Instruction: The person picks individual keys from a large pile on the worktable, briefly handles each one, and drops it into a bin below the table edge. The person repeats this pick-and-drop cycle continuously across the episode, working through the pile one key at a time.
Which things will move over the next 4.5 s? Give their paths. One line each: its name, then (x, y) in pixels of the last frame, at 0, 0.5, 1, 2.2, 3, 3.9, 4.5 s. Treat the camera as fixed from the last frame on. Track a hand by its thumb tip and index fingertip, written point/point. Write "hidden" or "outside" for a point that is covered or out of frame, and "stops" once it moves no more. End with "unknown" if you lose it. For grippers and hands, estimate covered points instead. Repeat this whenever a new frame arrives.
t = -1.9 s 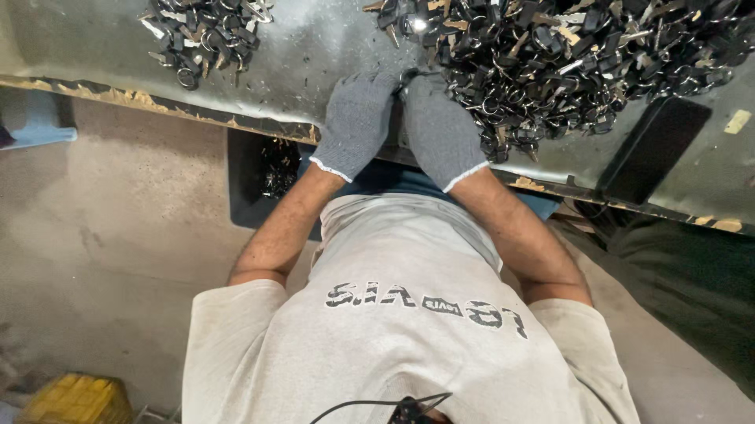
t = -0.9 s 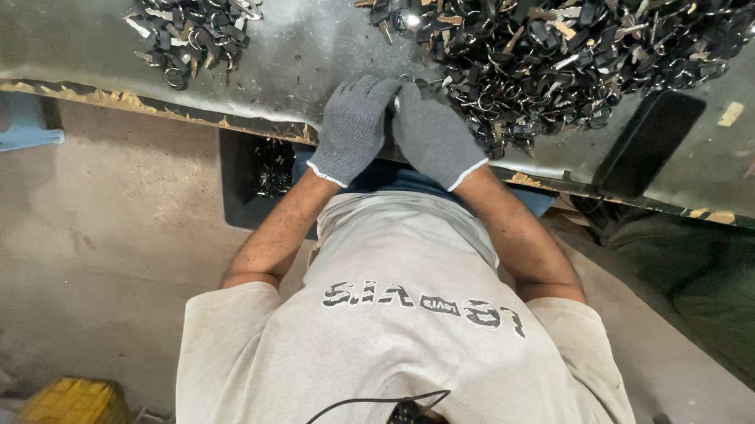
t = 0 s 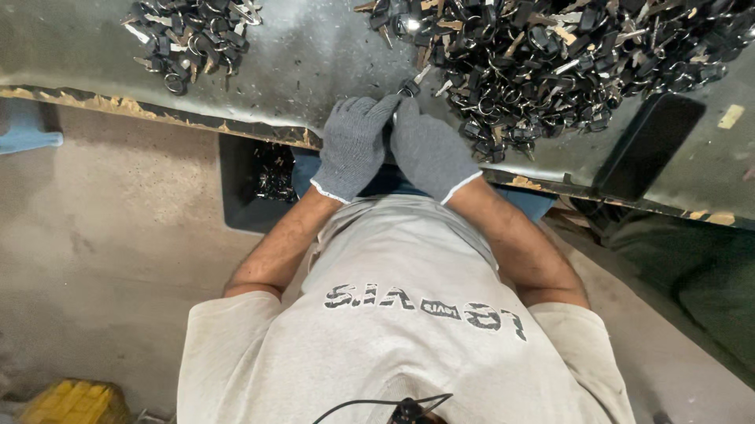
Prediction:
black-headed keys on a ring: (408, 90) (400, 101) (406, 96) (401, 91) (406, 108) (262, 8) (262, 8)
black-headed keys on a ring: (379, 15) (379, 15) (379, 15) (379, 15) (379, 15) (395, 88) (393, 89)
left hand: (382, 124)/(396, 94) (396, 140)/(392, 114) (387, 106)/(389, 86) (381, 119)/(393, 89) (391, 127)/(384, 125) (388, 110)/(383, 93) (388, 115)/(385, 102)
right hand: (397, 125)/(407, 115) (407, 119)/(415, 84) (417, 133)/(435, 106) (398, 122)/(410, 104) (412, 126)/(424, 106) (400, 129)/(411, 79) (403, 130)/(416, 104)

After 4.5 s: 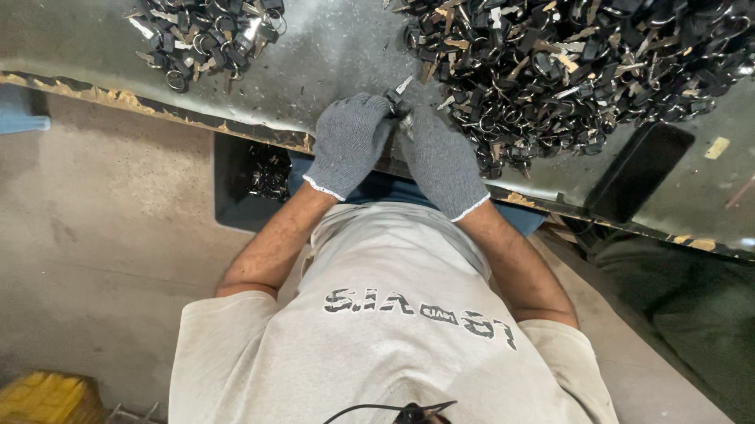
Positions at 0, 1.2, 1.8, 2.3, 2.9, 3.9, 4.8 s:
black-headed keys on a ring: (395, 99) (401, 97) (400, 101) (405, 115) (398, 108) (402, 110) (404, 102)
left hand: (388, 124)/(386, 110) (388, 124)/(387, 97) (383, 134)/(396, 107) (391, 131)/(382, 126) (394, 117)/(395, 98) (388, 123)/(392, 107) (384, 131)/(400, 106)
right hand: (402, 139)/(416, 115) (411, 136)/(423, 111) (405, 136)/(414, 133) (411, 144)/(426, 132) (386, 172)/(395, 142) (403, 133)/(419, 124) (401, 133)/(418, 121)

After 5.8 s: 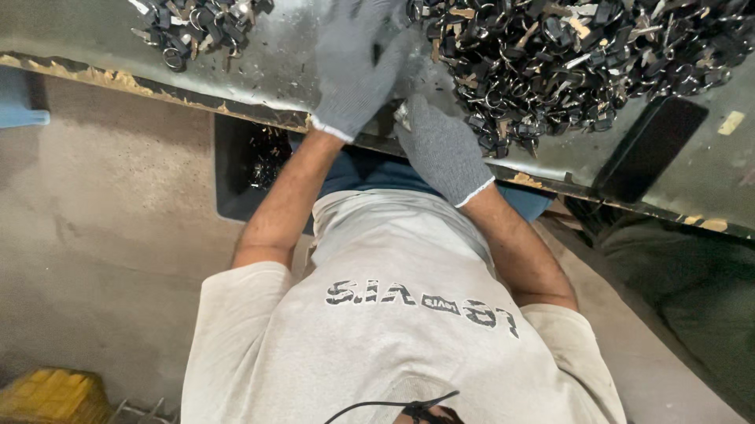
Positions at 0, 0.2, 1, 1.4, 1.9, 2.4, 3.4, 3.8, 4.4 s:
black-headed keys on a ring: hidden (392, 26) (410, 75) (414, 73) (406, 87) (409, 75) (417, 88) (412, 100) (388, 99)
left hand: (407, 29)/outside (398, 45)/(401, 32) (391, 98)/(389, 80) (389, 108)/(397, 82) (391, 103)/(395, 87) (385, 107)/(401, 86) (395, 112)/(383, 112) (390, 122)/(381, 116) (378, 120)/(381, 77)
right hand: (397, 127)/(412, 99) (401, 127)/(418, 104) (403, 112)/(420, 81) (411, 108)/(430, 77) (415, 102)/(432, 70) (401, 114)/(415, 94) (416, 113)/(429, 96) (417, 134)/(429, 122) (406, 157)/(411, 100)

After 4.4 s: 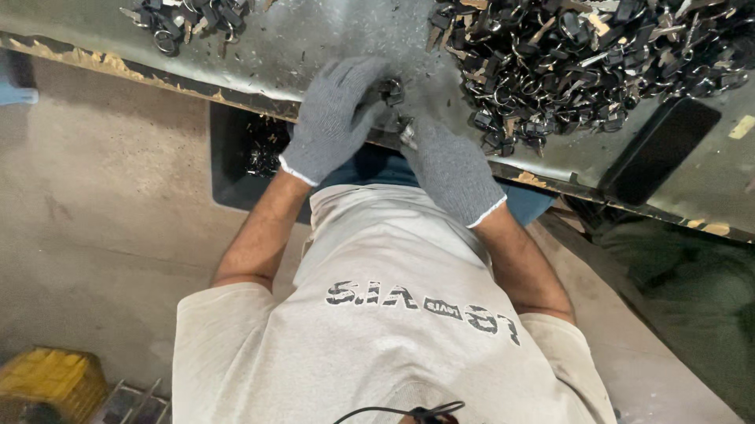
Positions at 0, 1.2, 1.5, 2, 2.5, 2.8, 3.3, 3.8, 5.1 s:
black-headed keys on a ring: (390, 91) (409, 87) (411, 89) (406, 94) (388, 72) outside hidden hidden hidden
left hand: (380, 112)/(385, 68) (392, 114)/(398, 94) (391, 111)/(395, 95) (393, 117)/(385, 112) (375, 86)/(365, 86) (429, 31)/outside (395, 97)/(391, 64) (394, 106)/(399, 86) (392, 109)/(397, 74)
right hand: (407, 151)/(415, 93) (417, 117)/(429, 111) (417, 115)/(431, 100) (416, 125)/(428, 120) (411, 121)/(428, 89) (409, 123)/(424, 97) (410, 121)/(428, 77) (423, 106)/(428, 98) (413, 114)/(426, 106)

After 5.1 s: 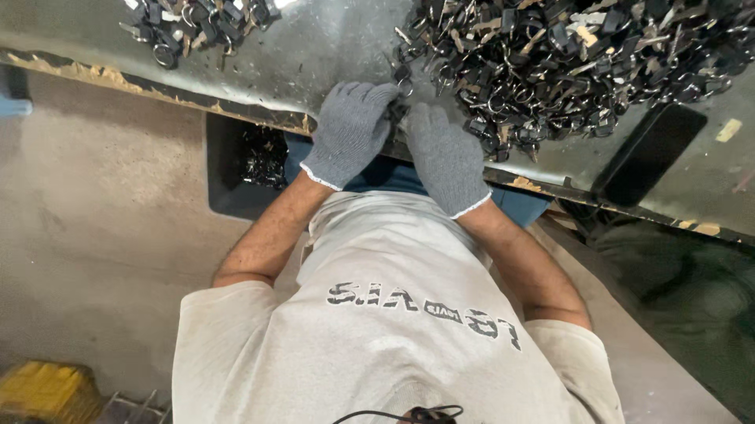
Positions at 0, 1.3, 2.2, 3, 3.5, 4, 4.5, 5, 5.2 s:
black-headed keys on a ring: (401, 90) (407, 89) (407, 94) (400, 85) (395, 75) (396, 85) (393, 81) (398, 93) (270, 18)
left hand: (388, 117)/(392, 84) (396, 118)/(384, 102) (392, 112)/(387, 102) (363, 100)/(350, 74) (392, 99)/(390, 59) (382, 116)/(386, 99) (384, 111)/(380, 105) (377, 107)/(370, 106) (387, 70)/(376, 47)
right hand: (409, 122)/(422, 114) (413, 121)/(430, 101) (418, 118)/(439, 98) (408, 130)/(422, 108) (410, 139)/(429, 106) (411, 114)/(425, 101) (405, 109)/(419, 89) (398, 128)/(413, 101) (397, 136)/(410, 104)

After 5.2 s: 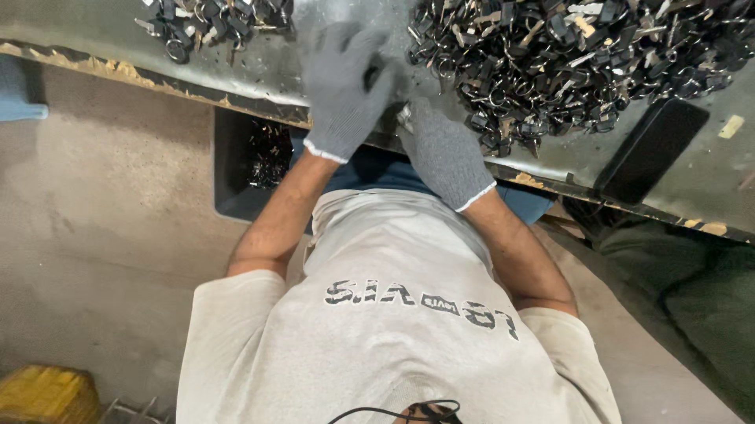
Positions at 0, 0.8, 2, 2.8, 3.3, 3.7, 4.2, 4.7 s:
left hand: (391, 68)/(380, 45) (395, 107)/(383, 79) (383, 103)/(377, 67) (377, 108)/(382, 72) (383, 112)/(381, 97) (388, 120)/(380, 114) (393, 123)/(385, 122) (414, 83)/(414, 55)
right hand: (400, 134)/(414, 102) (412, 127)/(427, 114) (406, 118)/(419, 101) (401, 114)/(410, 95) (405, 118)/(417, 101) (402, 118)/(418, 110) (405, 119)/(417, 109) (390, 132)/(400, 106)

